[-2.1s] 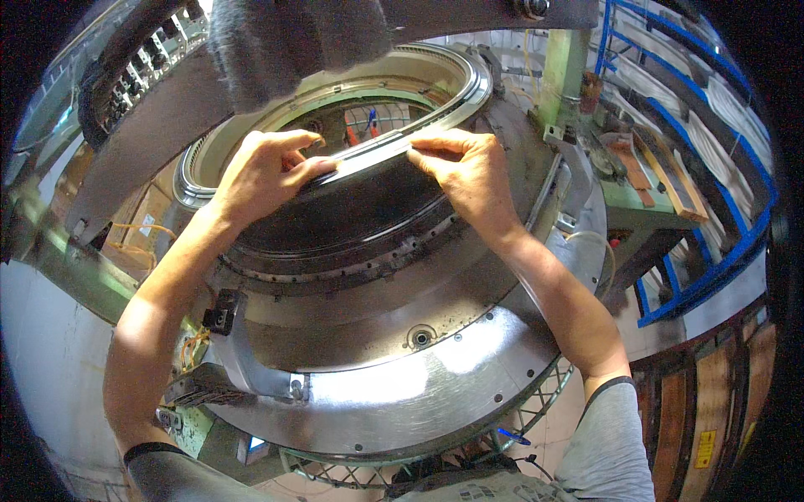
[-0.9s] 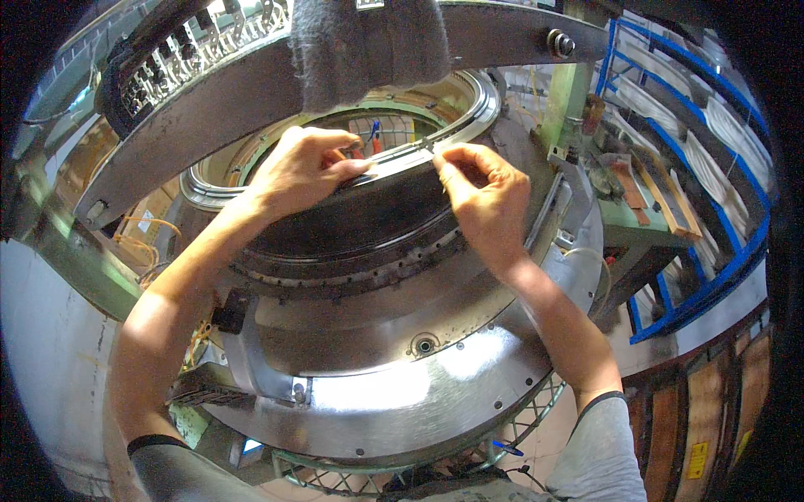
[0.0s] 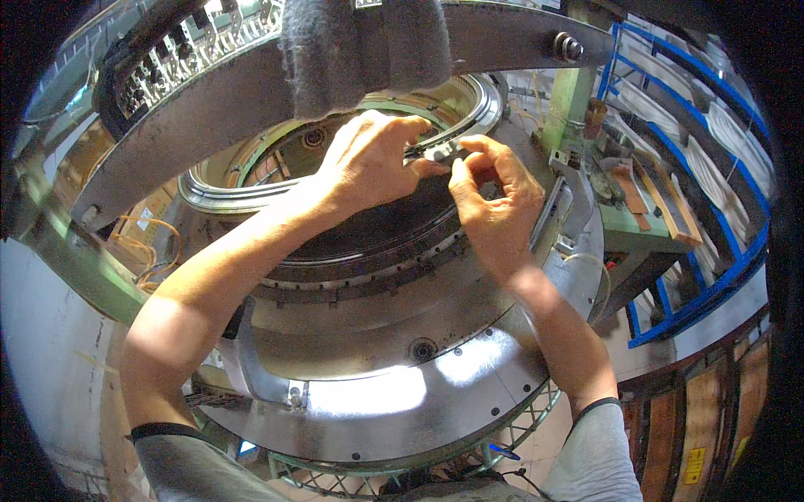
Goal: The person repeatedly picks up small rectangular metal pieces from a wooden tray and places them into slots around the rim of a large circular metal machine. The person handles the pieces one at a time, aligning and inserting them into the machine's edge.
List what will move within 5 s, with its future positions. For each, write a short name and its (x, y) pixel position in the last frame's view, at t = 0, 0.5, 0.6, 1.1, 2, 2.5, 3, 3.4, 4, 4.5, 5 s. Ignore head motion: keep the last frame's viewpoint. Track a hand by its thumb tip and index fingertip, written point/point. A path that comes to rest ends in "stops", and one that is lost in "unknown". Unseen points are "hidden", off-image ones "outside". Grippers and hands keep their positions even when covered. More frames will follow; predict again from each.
small stack of thin metal pieces: (441, 152) (435, 156) (428, 163) hidden hidden hidden hidden hidden hidden hidden hidden
left hand: (437, 163)/(416, 141) (421, 151)/(406, 124) (409, 156)/(395, 136) (279, 190)/(284, 151) (330, 357)/(311, 297) (453, 404)/(442, 375) (498, 366)/(488, 349) (609, 294)/(609, 281) (663, 236)/(666, 226) (671, 215)/(673, 206) (673, 199)/(675, 190)
right hand: (462, 165)/(463, 140) (445, 175)/(442, 146) (431, 176)/(425, 145) (418, 181)/(402, 146) (400, 176)/(397, 162) (419, 192)/(415, 179) (637, 242)/(633, 236) (660, 158)/(655, 152) (646, 168)/(643, 163) stops

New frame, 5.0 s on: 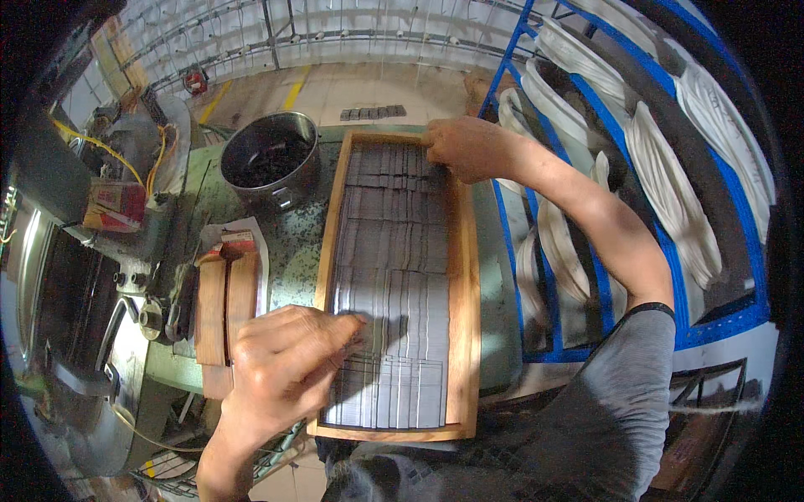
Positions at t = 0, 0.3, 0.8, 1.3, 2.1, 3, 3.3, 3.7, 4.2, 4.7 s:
small stack of thin metal pieces: hidden hidden hidden hidden (399, 199) (167, 439) (120, 448) (95, 448) (94, 452) (99, 462)
left hand: (347, 343)/(352, 326) (342, 334)/(340, 314) (369, 334)/(366, 311) (388, 316)/(385, 293) (385, 206)/(386, 192) (166, 428)/(165, 416) (123, 451)/(116, 440) (97, 452)/(88, 437) (98, 458)/(92, 440) (100, 467)/(88, 431)
right hand: (455, 160)/(450, 161) (453, 160)/(448, 162) (464, 162)/(456, 159) (465, 162)/(462, 157) (413, 206)/(402, 186) (176, 464)/(153, 443) (124, 452)/(116, 446) (101, 453)/(92, 448) (104, 459)/(86, 451) (110, 467)/(82, 457)

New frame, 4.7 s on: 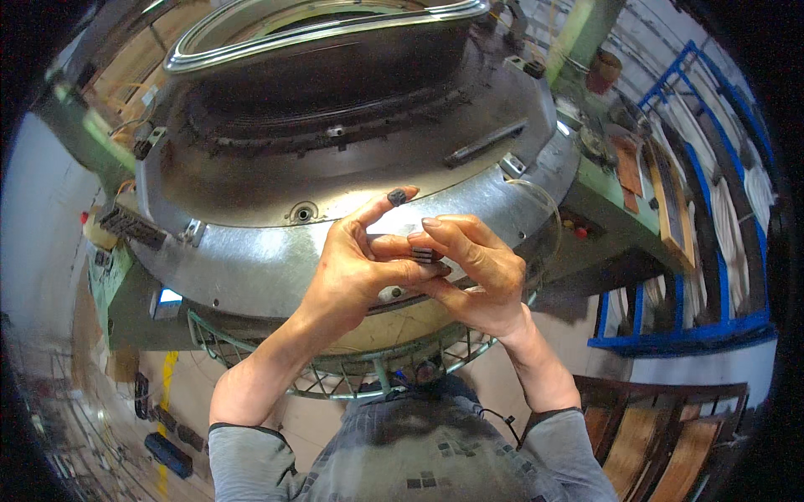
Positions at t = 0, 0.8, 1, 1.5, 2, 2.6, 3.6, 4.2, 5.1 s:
small stack of thin metal pieces: (425, 255) (461, 277) (440, 258) (334, 123) (335, 8) (351, 33) (351, 33) (360, 32) (377, 32)
left hand: (426, 265)/(417, 197) (444, 253)/(461, 226) (436, 269)/(432, 223) (345, 139)/(331, 124) (335, 15)/(336, 2) (328, 19)/(338, 6) (324, 22)/(326, 18) (330, 22)/(336, 17) (353, 24)/(367, 16)
right hand: (417, 278)/(421, 223) (441, 300)/(484, 232) (432, 279)/(450, 223) (341, 133)/(335, 105) (346, 4)/(341, 2) (344, 25)/(342, 23) (340, 23)/(340, 22) (347, 22)/(348, 21) (377, 21)/(369, 18)

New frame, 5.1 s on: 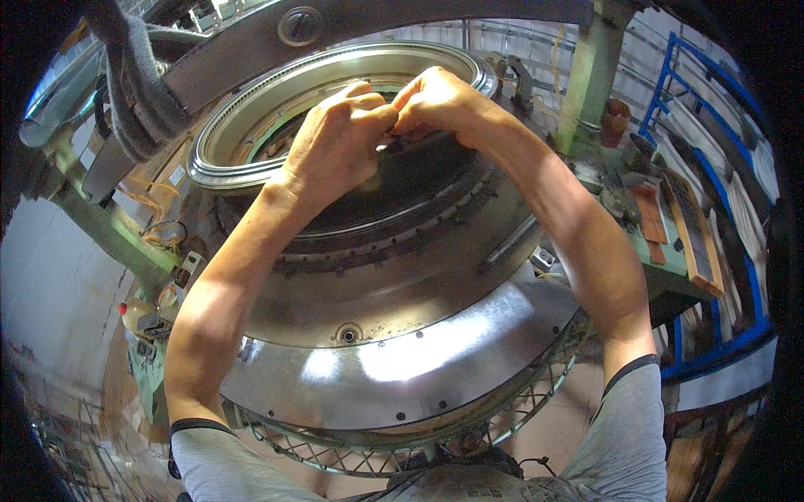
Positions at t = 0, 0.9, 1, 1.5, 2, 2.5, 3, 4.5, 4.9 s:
small stack of thin metal pieces: (396, 143) (398, 140) (396, 138) (402, 136) (405, 134) (409, 134) hidden hidden hidden
left hand: (370, 138)/(384, 129) (379, 137)/(390, 128) (378, 136)/(389, 127) (383, 131)/(394, 123) (396, 129)/(407, 118) (400, 127)/(411, 117) (370, 134)/(373, 109) (381, 133)/(368, 108) (401, 123)/(379, 107)
right hand: (393, 129)/(385, 123) (402, 127)/(390, 123) (401, 127)/(391, 122) (406, 124)/(393, 121) (409, 120)/(398, 117) (412, 118)/(402, 114) (401, 145)/(398, 126) (401, 155)/(390, 120) (527, 241)/(524, 225)

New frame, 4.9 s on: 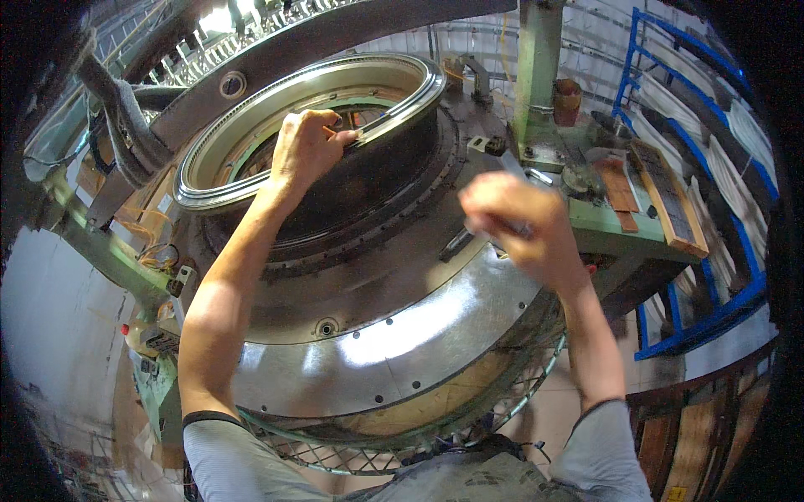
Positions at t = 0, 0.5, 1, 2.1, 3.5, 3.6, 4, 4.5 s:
small stack of thin metal pieces: hidden hidden hidden hidden (659, 253) (637, 263) (526, 282) (450, 315)
left hand: (355, 133)/(336, 121) (326, 145)/(306, 127) (222, 194)/(205, 176) (619, 220)/(614, 210) (650, 254)/(650, 248) (631, 269)/(632, 260) (517, 295)/(499, 275) (454, 327)/(445, 303)
right hand: (473, 222)/(467, 208) (557, 347)/(558, 337) (666, 242)/(665, 236) (653, 159)/(650, 157) (666, 258)/(667, 245) (647, 269)/(648, 257) (549, 295)/(547, 281) (463, 337)/(459, 311)

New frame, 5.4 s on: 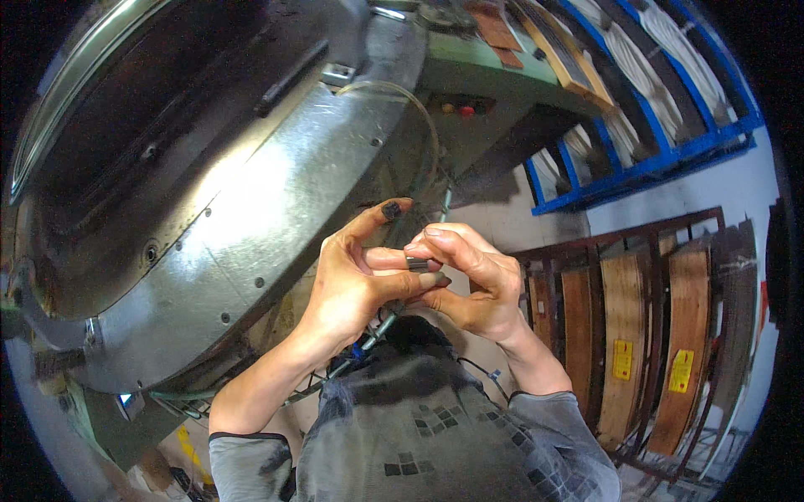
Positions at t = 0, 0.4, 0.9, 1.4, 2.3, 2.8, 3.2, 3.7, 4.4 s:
small stack of thin metal pieces: (418, 265) (451, 296) (431, 304) (430, 301) (177, 92) hidden (160, 14) stops
left hand: (428, 274)/(405, 208) (449, 309)/(437, 246) (440, 314)/(421, 260) (421, 275)/(420, 249) (194, 104)/(176, 92) unknown
right hand: (418, 294)/(420, 235) (441, 327)/(441, 281) (423, 336)/(421, 295) (420, 321)/(423, 283) (188, 91)/(176, 70) unknown

